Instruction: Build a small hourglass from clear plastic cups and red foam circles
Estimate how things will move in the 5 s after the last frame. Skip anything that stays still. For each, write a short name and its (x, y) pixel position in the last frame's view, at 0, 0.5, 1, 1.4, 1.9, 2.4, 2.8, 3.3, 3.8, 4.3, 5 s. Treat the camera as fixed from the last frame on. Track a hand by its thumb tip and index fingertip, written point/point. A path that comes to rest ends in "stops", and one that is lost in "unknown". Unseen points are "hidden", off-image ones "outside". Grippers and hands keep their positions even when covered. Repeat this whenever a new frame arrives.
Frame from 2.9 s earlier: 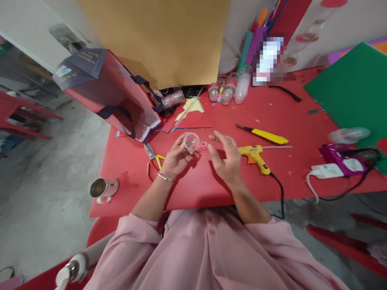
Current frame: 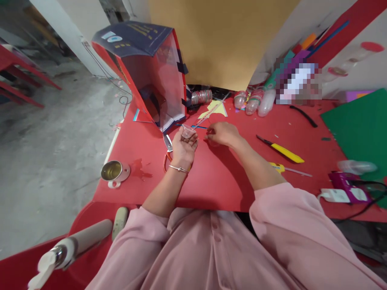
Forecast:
small clear plastic cup: (187, 133) (187, 133) (187, 132) (234, 157) (241, 155) (236, 157) (242, 161) (241, 162) (243, 164) (242, 164) (244, 167)
yellow hot glue gun: (278, 168) (278, 168) (278, 168) (278, 168) (272, 171) (292, 181) (280, 176) (275, 172) stops
left hand: (182, 127)/(188, 131) (182, 127)/(187, 131) (183, 126)/(189, 131) (235, 155)/(232, 151) (240, 157)/(238, 148) (234, 154)/(234, 150) (240, 165)/(234, 151) (239, 167)/(233, 152) (241, 169)/(235, 153) (240, 169)/(235, 154) (243, 174)/(238, 156)
right hand: (206, 135)/(209, 131) (196, 137)/(202, 125) (227, 152)/(220, 150) (254, 184)/(247, 175) (275, 182)/(278, 177) (286, 191)/(287, 183) (279, 183)/(272, 185) (274, 178)/(268, 184) stops

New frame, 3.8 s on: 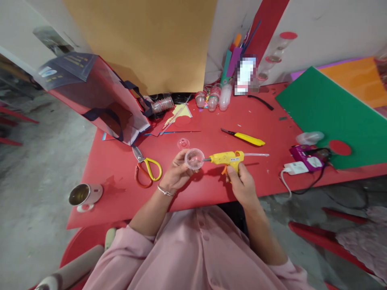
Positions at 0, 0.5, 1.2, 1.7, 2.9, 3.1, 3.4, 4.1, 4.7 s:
small clear plastic cup: (194, 160) (195, 160) (197, 162) (196, 160) (197, 159) (198, 160) stops
left hand: (190, 165)/(189, 151) (190, 165)/(189, 152) (194, 168)/(193, 153) (193, 166)/(191, 153) (194, 165)/(192, 152) (195, 165)/(193, 152) stops

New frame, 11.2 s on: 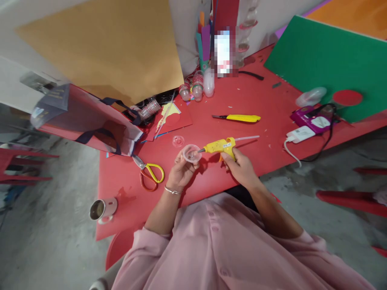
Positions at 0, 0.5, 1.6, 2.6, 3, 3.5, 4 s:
small clear plastic cup: (192, 154) (190, 153) (191, 155) (193, 156) (192, 155) (192, 154) (198, 158)
left hand: (188, 156)/(190, 147) (187, 153)/(188, 146) (185, 151)/(191, 151) (186, 155)/(193, 151) (185, 154)/(193, 151) (186, 153)/(191, 150) (191, 153)/(197, 153)

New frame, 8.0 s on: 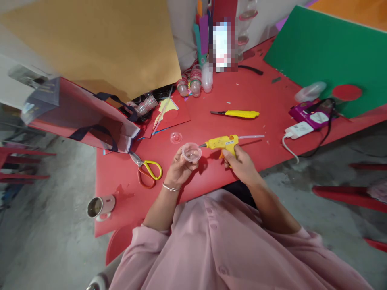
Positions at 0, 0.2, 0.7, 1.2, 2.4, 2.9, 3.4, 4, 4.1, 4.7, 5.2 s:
small clear plastic cup: (191, 152) (190, 152) (190, 151) (189, 151) (192, 150) (189, 148) (183, 145) (182, 145) (182, 145) (182, 145) (184, 150)
left hand: (186, 158)/(190, 146) (185, 157)/(188, 146) (186, 157)/(188, 145) (186, 156)/(188, 145) (188, 157)/(187, 145) (186, 154)/(185, 143) (179, 151)/(181, 142) (176, 150)/(184, 143) (177, 150)/(184, 143) (176, 150)/(183, 144) (177, 152)/(187, 146)
right hand: (222, 149)/(226, 154) (222, 150)/(226, 155) (222, 150)/(225, 155) (221, 150)/(224, 155) (223, 152)/(227, 157) (221, 148)/(226, 154) (214, 150)/(219, 152) (210, 150)/(215, 155) (210, 151)/(215, 156) (210, 154)/(215, 157) (211, 154)/(216, 161)

